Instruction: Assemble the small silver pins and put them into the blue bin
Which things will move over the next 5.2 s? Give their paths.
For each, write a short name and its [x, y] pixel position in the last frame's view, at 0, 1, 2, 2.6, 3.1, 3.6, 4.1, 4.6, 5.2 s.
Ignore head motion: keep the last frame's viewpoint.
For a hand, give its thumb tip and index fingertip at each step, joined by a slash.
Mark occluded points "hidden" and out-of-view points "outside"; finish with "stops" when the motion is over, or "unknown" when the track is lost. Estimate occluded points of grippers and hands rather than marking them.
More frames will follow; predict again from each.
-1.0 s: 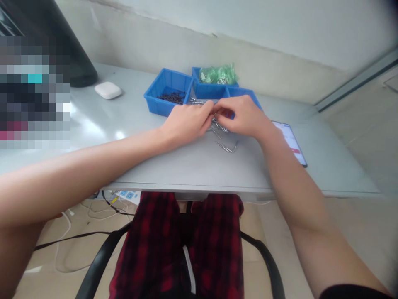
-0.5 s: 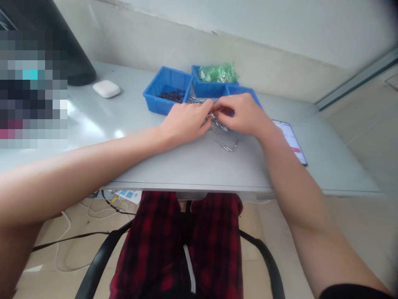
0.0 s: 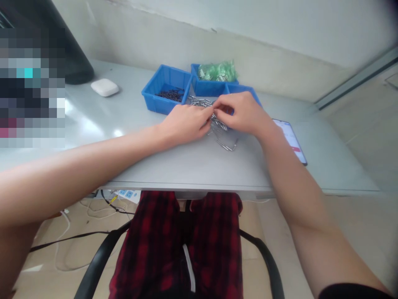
left hand: [206, 121]/[208, 119] [204, 112]/[208, 112] [204, 116]/[208, 115] [215, 137]/[210, 121] [209, 130]/[207, 127] [203, 125]/[202, 126] [205, 125]/[205, 124] [208, 119]/[209, 118] [207, 118]/[209, 117]

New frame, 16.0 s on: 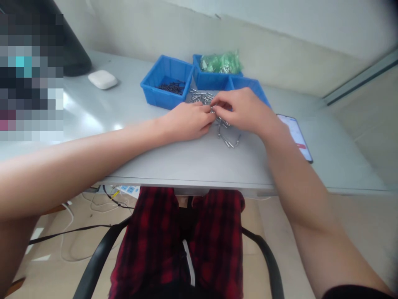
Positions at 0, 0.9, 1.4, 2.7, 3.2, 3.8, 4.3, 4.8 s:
left hand: [206, 122]/[207, 123] [203, 121]/[207, 119] [203, 116]/[207, 113] [224, 81]/[217, 107] [224, 67]/[205, 104] [219, 76]/[205, 110] [220, 81]/[203, 113] [221, 79]/[205, 114]
right hand: [218, 110]/[209, 114] [215, 110]/[210, 117] [214, 108]/[206, 115] [213, 45]/[223, 96] [217, 62]/[211, 82] [211, 72]/[208, 100] [206, 70]/[218, 110] [212, 68]/[220, 113]

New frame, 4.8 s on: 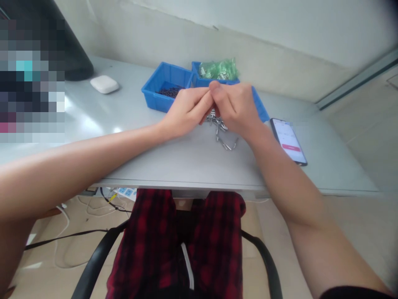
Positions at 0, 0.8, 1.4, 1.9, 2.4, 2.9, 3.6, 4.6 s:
left hand: [218, 85]/[203, 117] [218, 88]/[202, 116] [217, 89]/[202, 117] [215, 108]/[202, 127] [213, 99]/[201, 120] [212, 90]/[207, 115] [213, 95]/[206, 116] [214, 96]/[205, 117]
right hand: [209, 76]/[217, 117] [206, 77]/[219, 114] [201, 82]/[223, 108] [199, 89]/[224, 109] [198, 84]/[222, 105] [200, 77]/[220, 108] [199, 78]/[220, 108] [197, 83]/[221, 108]

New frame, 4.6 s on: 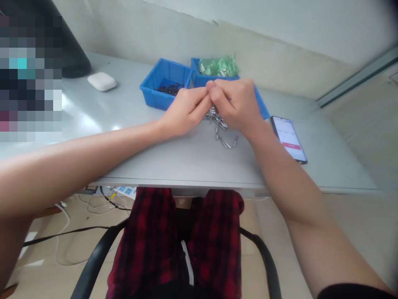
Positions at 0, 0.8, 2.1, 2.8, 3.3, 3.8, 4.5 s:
left hand: [213, 93]/[205, 115] [215, 93]/[205, 115] [209, 101]/[204, 118] [211, 106]/[202, 121] [212, 106]/[206, 120] stops
right hand: [196, 79]/[221, 106] [199, 85]/[224, 103] [199, 87]/[223, 104] [201, 88]/[223, 104] [200, 88]/[223, 105] [201, 87]/[223, 104] [199, 90]/[224, 106]

